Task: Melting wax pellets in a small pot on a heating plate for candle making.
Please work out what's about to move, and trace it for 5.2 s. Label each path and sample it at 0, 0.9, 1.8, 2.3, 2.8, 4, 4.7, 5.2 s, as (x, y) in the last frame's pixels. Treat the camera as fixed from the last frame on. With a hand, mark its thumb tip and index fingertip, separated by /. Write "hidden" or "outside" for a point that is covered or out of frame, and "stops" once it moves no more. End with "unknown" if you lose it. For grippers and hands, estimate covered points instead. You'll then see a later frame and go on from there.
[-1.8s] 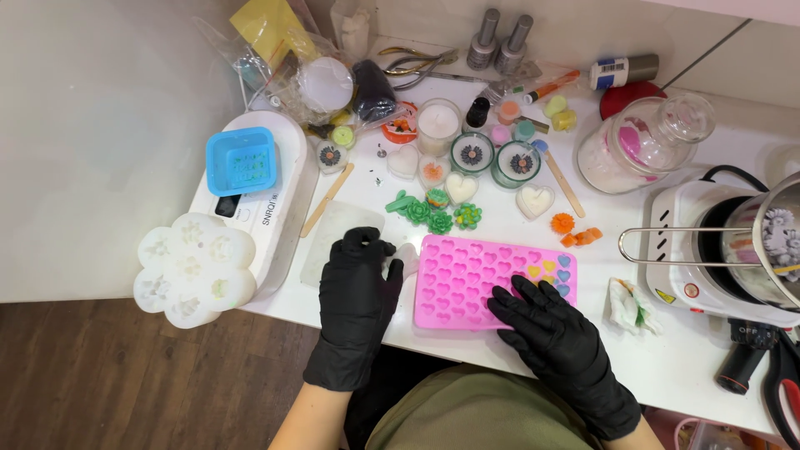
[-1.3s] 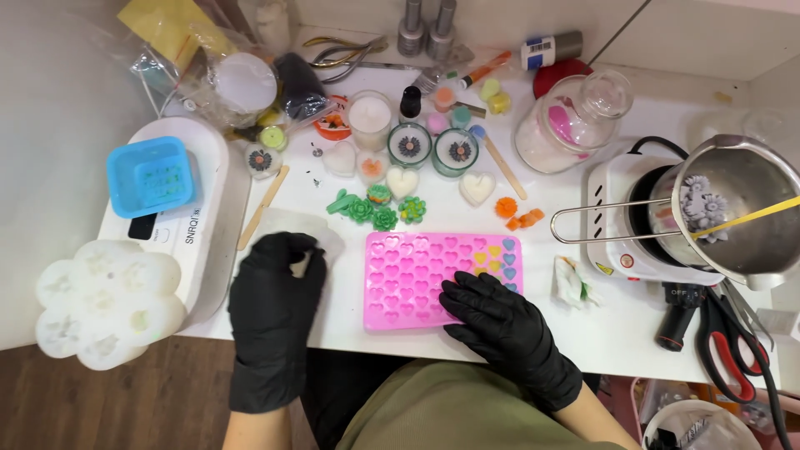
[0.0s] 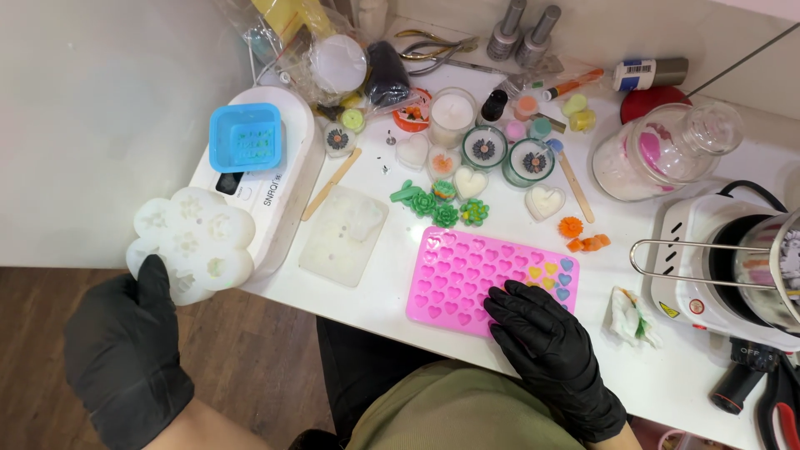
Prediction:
white flower-shaped silicone mold: hidden (551, 311) (567, 310) (544, 295) (548, 289) (539, 264) (542, 267) (551, 280)
pink heart silicone mold: (492, 286) (492, 286) (487, 290) (385, 262) stops
right hand: (495, 328)/(488, 301) (648, 305)/(584, 284) (637, 317)/(611, 291) (609, 310)/(599, 279) (589, 326)/(608, 286) (546, 338)/(571, 311) (562, 342)/(584, 313) (570, 343)/(579, 331)

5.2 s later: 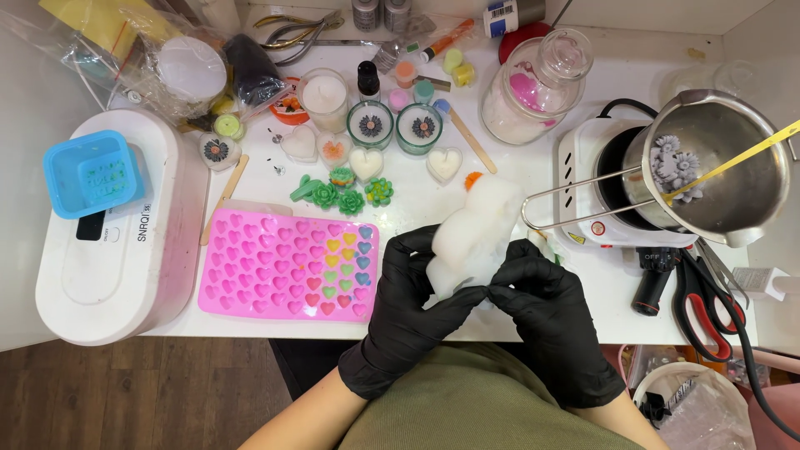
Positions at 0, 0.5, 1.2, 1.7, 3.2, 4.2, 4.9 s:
white flower-shaped silicone mold: (472, 240) (455, 235) (443, 229) (420, 226) (479, 316) (488, 304) (498, 307)
left hand: (479, 297)/(441, 235) (459, 290)/(421, 231) (446, 272)/(409, 222) (428, 264)/(387, 226) (474, 284)/(475, 265) (492, 305)/(474, 283) (493, 295)/(487, 276)
right hand: (494, 299)/(498, 286) (482, 284)/(484, 261) (482, 269)/(469, 249) (450, 286)/(457, 256) (509, 299)/(512, 249) (512, 305)/(510, 273) (525, 300)/(558, 219)

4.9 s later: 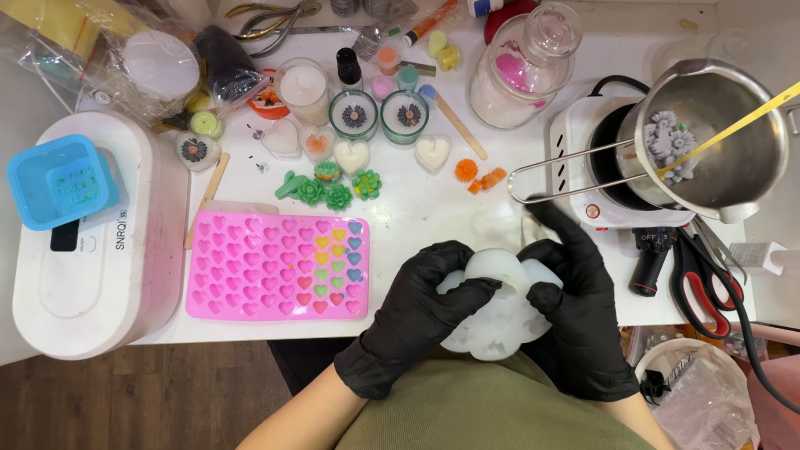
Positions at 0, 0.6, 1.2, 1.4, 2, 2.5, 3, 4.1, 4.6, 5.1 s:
white flower-shaped silicone mold: (496, 304) (487, 306) outside outside outside outside outside (748, 139) (692, 148) (673, 149)
left hand: (490, 291)/(484, 271) (493, 284)/(496, 268) outside outside outside outside outside outside/(764, 74) outside/(709, 73) outside/(692, 74)
right hand: (523, 296)/(555, 208) (524, 267)/(519, 239) outside outside outside outside outside outside outside/(785, 98) outside/(781, 93)

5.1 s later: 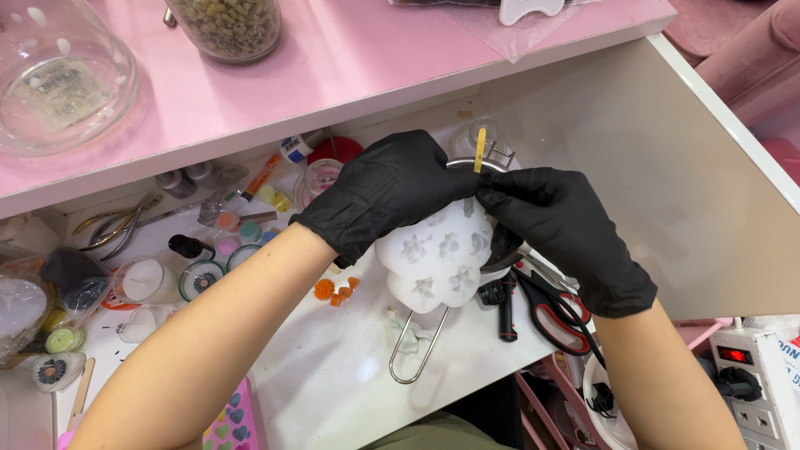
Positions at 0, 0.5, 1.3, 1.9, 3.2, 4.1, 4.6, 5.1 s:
white flower-shaped silicone mold: (438, 247) (436, 251) (466, 216) (472, 138) (478, 185) (519, 146) (505, 148) (503, 148)
left hand: (481, 181)/(427, 192) (480, 181)/(426, 191) (489, 156)/(438, 181) (484, 136)/(458, 135) (469, 164)/(479, 127) (507, 239)/(534, 166) (504, 231)/(518, 152) (481, 190)/(471, 145)
right hand: (499, 197)/(485, 187) (497, 197)/(479, 195) (528, 191)/(525, 165) (503, 155)/(507, 125) (492, 172)/(494, 148) (543, 162)/(551, 125) (531, 168)/(545, 126) (523, 182)/(543, 125)

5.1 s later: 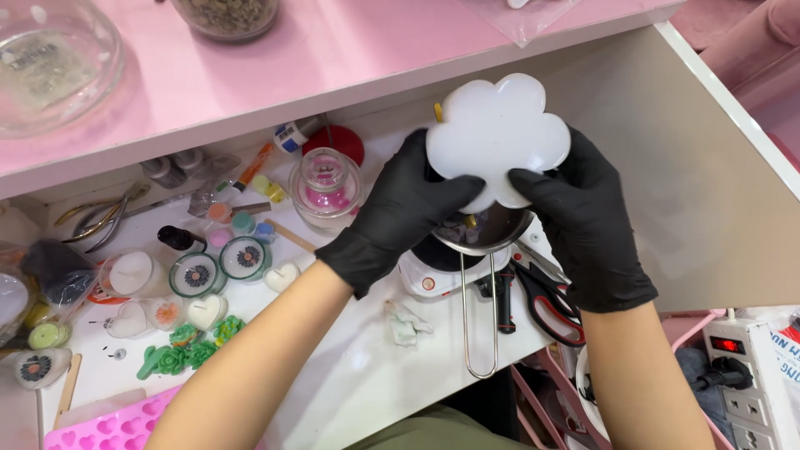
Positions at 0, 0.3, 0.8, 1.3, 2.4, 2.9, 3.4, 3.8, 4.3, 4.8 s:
white flower-shaped silicone mold: (498, 140) (520, 135) (477, 223) (466, 219) (426, 206) (419, 204) (419, 204) (419, 199) (420, 197) (409, 196)
left hand: (475, 183)/(464, 137) (472, 177)/(446, 118) (436, 214)/(441, 171) (428, 226)/(426, 176) (397, 219)/(380, 173) (394, 213)/(379, 169) (395, 211)/(382, 171) (398, 207)/(384, 165) (401, 207)/(383, 161) (378, 208)/(365, 162)
right hand: (518, 175)/(539, 117) (528, 171)/(565, 118) (544, 221)/(575, 165) (546, 211)/(536, 189) (498, 190)/(494, 184) (497, 220)/(487, 200) (494, 218)/(482, 200) (491, 211)/(477, 194) (488, 189)/(479, 178) (504, 193)/(499, 181)

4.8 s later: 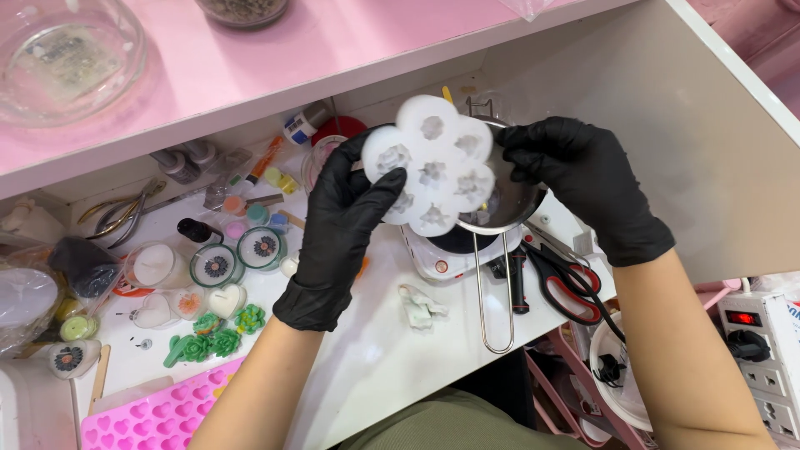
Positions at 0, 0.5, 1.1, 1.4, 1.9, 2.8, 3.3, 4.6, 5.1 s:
white flower-shaped silicone mold: (428, 166) (334, 374) stops
steel melting pot with wire handle: (488, 175) (488, 175) (488, 175) (468, 183) (466, 186) (465, 190) stops
long gold stirring spoon: (448, 95) (448, 95) (489, 168) (523, 151) (508, 181) (502, 140) (514, 171) (486, 160) (476, 167)
left hand: (396, 182)/(381, 138) (328, 337)/(329, 314) (429, 328)/(439, 306) (450, 315)/(475, 301) (385, 289)/(405, 288) (388, 284)/(380, 232) stops
right hand: (519, 166)/(513, 155) (485, 134)/(495, 108) (513, 124)/(505, 124) (534, 146)/(526, 130) (529, 165)/(517, 156) (523, 155)/(511, 144) (562, 171)/(546, 169) (523, 175)/(511, 167) (532, 164)/(522, 155)

